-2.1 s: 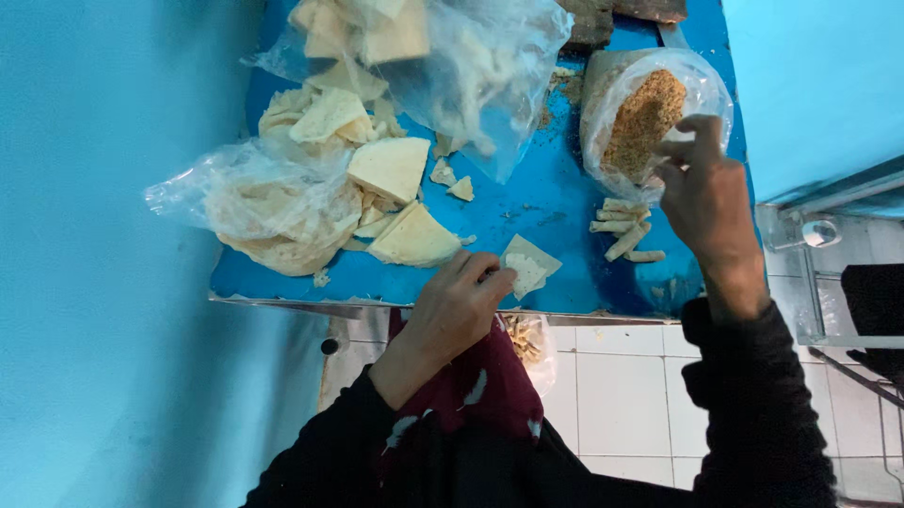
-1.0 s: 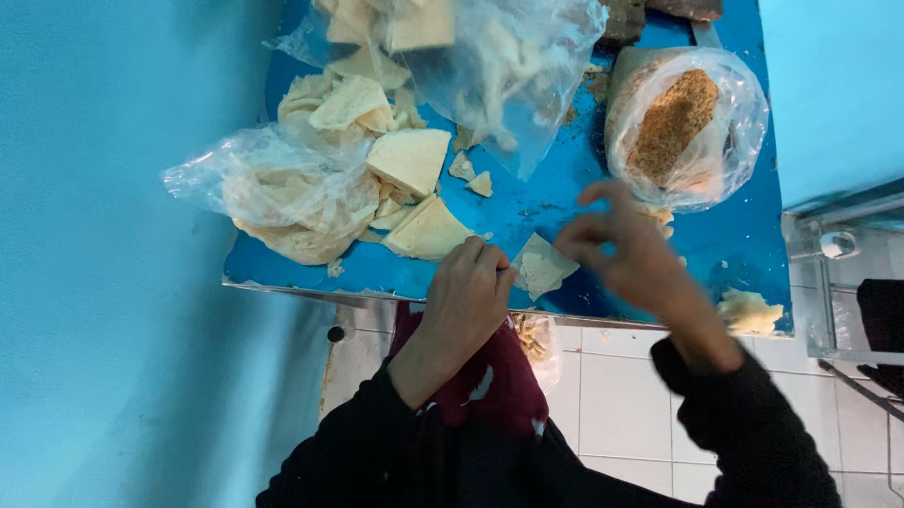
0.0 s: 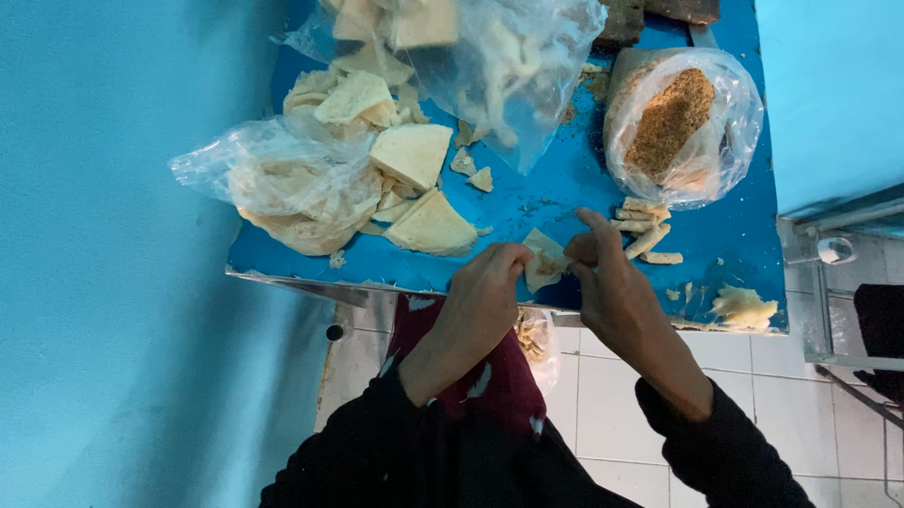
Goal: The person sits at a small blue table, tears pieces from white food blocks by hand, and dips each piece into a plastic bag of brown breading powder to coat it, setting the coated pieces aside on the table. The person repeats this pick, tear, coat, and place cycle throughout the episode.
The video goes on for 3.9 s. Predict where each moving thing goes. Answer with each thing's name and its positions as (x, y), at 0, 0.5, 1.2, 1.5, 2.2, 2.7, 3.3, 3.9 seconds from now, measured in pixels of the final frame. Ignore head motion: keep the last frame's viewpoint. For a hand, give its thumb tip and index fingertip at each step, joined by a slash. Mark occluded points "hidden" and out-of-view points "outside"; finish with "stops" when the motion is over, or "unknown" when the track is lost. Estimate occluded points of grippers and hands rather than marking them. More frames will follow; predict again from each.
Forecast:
left hand: (520, 266)/(523, 259) (524, 283)/(530, 274) (521, 279)/(524, 267) (526, 251)/(529, 254) (517, 271)/(524, 264) (531, 292)/(526, 245) (425, 216)/(415, 202) (408, 227)/(397, 206)
right hand: (574, 273)/(583, 215) (561, 296)/(564, 235) (556, 280)/(557, 225) (547, 261)/(547, 189) (545, 270)/(544, 206) (566, 299)/(548, 249) (635, 233)/(658, 188) (442, 230)/(443, 181)

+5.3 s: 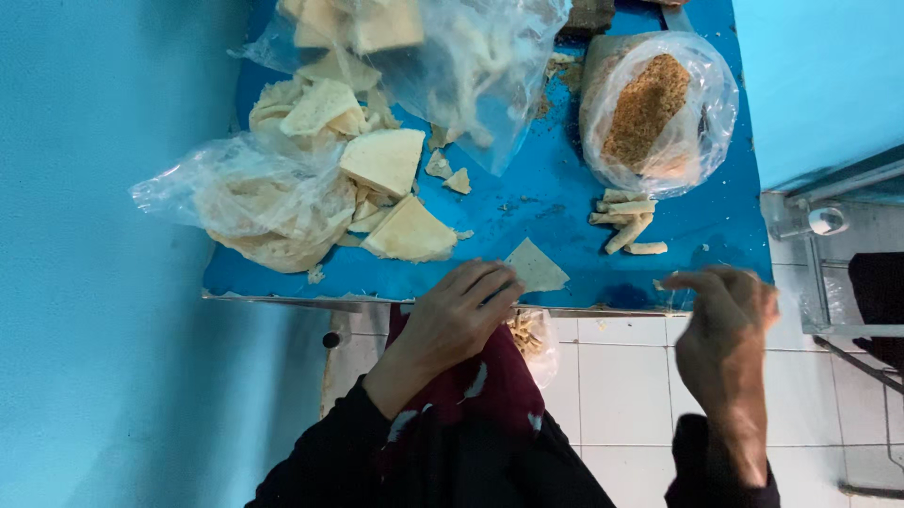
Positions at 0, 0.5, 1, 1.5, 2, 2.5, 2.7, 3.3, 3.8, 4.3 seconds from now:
left hand: (510, 310)/(517, 285) (506, 309)/(515, 286) (509, 308)/(522, 286) (515, 310)/(527, 287) (519, 310)/(527, 285) (519, 311)/(528, 285) (517, 311)/(526, 286) (512, 309)/(521, 284) (514, 310)/(516, 286) (506, 278)/(498, 265)
right hand: (704, 305)/(672, 292) (725, 342)/(696, 289) (604, 284)/(562, 258) (588, 291)/(538, 254) (602, 266)/(555, 237) (604, 273)/(553, 241) (579, 271)/(533, 239) (638, 287)/(591, 272) (627, 133)/(636, 77) (632, 116)/(661, 65)

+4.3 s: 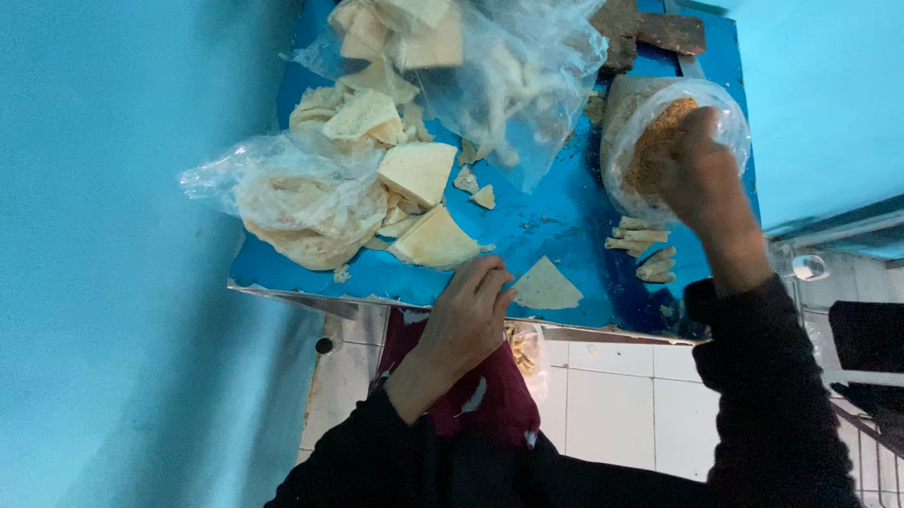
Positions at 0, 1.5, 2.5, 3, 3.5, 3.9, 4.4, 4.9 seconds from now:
thin pale pastry wrapper: (545, 286) (543, 284) (544, 282) (537, 279) (538, 272) (540, 266) (540, 291) (533, 271)
left hand: (515, 294)/(508, 280) (517, 302)/(531, 289) (527, 313)/(531, 298) (523, 280)/(526, 278) (524, 285)/(526, 281) (519, 281)/(522, 274) (516, 321)/(517, 298) (502, 278)/(489, 233)
right hand: (645, 149)/(677, 104) (582, 308)/(586, 256) (564, 320)/(574, 268) (546, 288)/(544, 228) (552, 283)/(558, 236) (556, 282)/(558, 238) (558, 307)/(567, 269) (555, 283)/(555, 247)

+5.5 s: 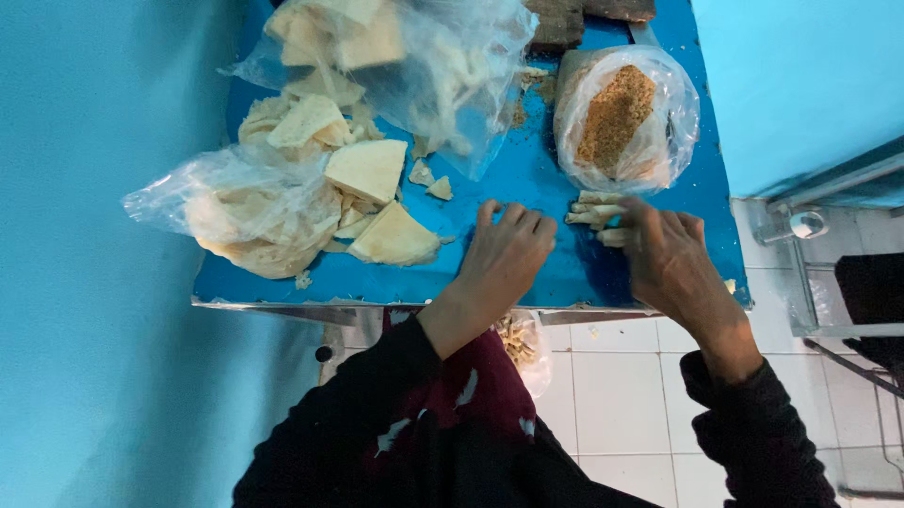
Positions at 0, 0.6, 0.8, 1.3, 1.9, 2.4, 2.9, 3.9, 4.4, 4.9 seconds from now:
bunch of small pastry rolls: (599, 213) (624, 197) (646, 225) (620, 389) hidden hidden hidden hidden hidden hidden
thin pale pastry wrapper: (394, 236) (394, 236) (394, 236) (394, 236) (394, 236) (394, 236) (403, 236) (401, 224) (408, 240) (492, 236)
left hand: (547, 238)/(544, 233) (605, 209)/(606, 187) (653, 243)/(644, 205) (475, 294)/(499, 257) (329, 314)/(333, 293) (353, 270)/(353, 249) (400, 250)/(383, 231) (408, 242)/(385, 221) (395, 240)/(389, 228) (392, 238)/(379, 224)
right hand: (634, 244)/(630, 202) (633, 199)/(639, 176) (685, 231)/(652, 206) (651, 363)/(629, 342) (605, 348)/(590, 338) (458, 269)/(459, 232) (441, 228)/(441, 192) (423, 243)/(426, 194) (428, 241)/(430, 194) (523, 232)/(520, 192)

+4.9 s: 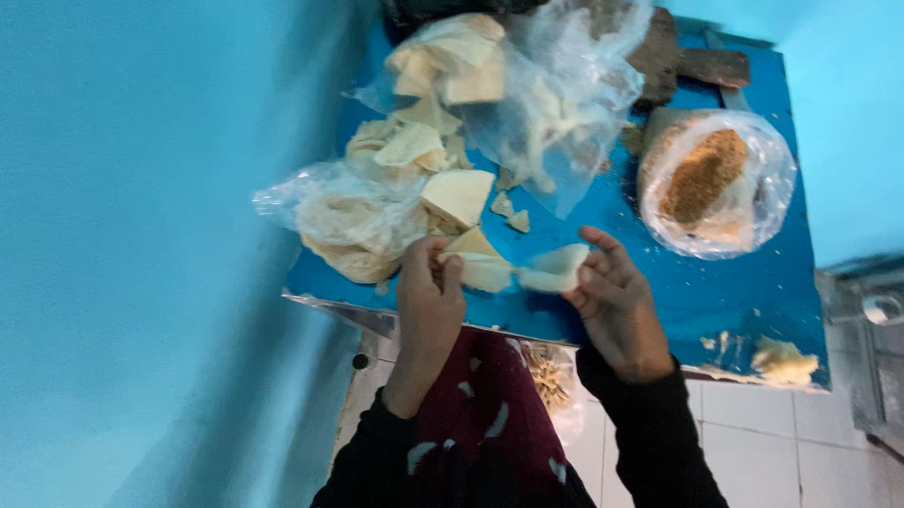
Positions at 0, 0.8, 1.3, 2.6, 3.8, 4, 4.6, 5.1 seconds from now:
thin pale pastry wrapper: (555, 270) (582, 301) (565, 308) (578, 312) stops
folded pale pastry wrapper: (480, 272) (460, 267) stops
left hand: (455, 256)/(445, 241) (542, 337)/(549, 320) (527, 336)/(530, 318) (548, 344)/(554, 325) (547, 346)/(551, 325) (549, 348)/(552, 325) (549, 321)/(534, 309) (543, 315)/(532, 311)
right hand: (584, 270)/(585, 231) (779, 392)/(747, 343) (748, 423)/(728, 360) (636, 323)/(597, 295) (678, 197)/(701, 144) (667, 209)/(692, 152) (603, 301)/(620, 265) (649, 359)/(622, 314)

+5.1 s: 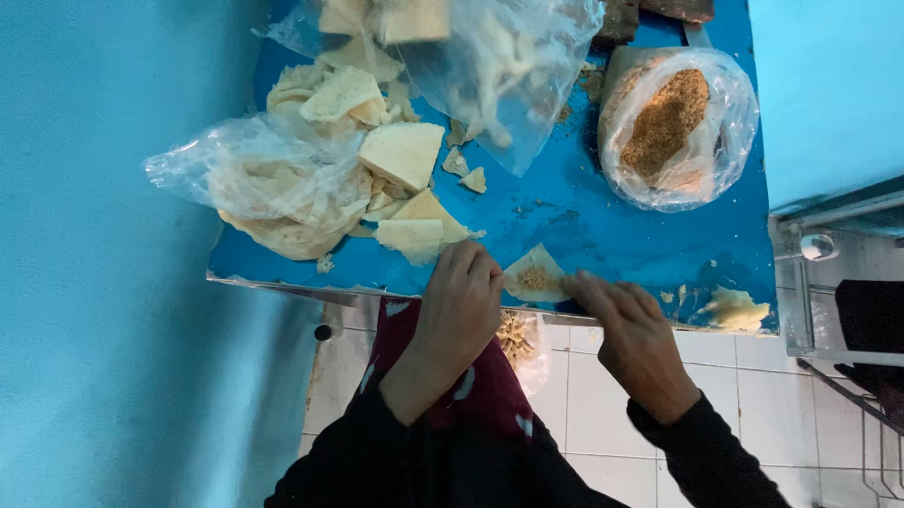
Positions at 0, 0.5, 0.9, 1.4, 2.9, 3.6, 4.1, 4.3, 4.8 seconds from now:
thin pale pastry wrapper: (537, 277) (541, 276) (542, 272) (541, 271) (537, 264) (539, 274) (537, 252) (549, 247) (608, 231)
folded pale pastry wrapper: (410, 238) (410, 238) (410, 238) (410, 238) (410, 238) (410, 238) (410, 238) (424, 238) (461, 237)
left hand: (505, 280)/(493, 276) (514, 281)/(518, 271) (511, 303)/(538, 274) (512, 308)/(530, 284) (531, 253)/(519, 242) (511, 295)/(512, 283) (492, 265)/(471, 204) (418, 229)/(414, 205) (448, 238)/(444, 232)
right hand: (611, 316)/(584, 273) (577, 289)/(595, 236) (572, 296)/(588, 251) (562, 293)/(580, 249) (553, 265)/(552, 205) (559, 287)/(566, 239) (570, 281)/(569, 219) (561, 252)/(576, 204) (483, 267)/(511, 187)

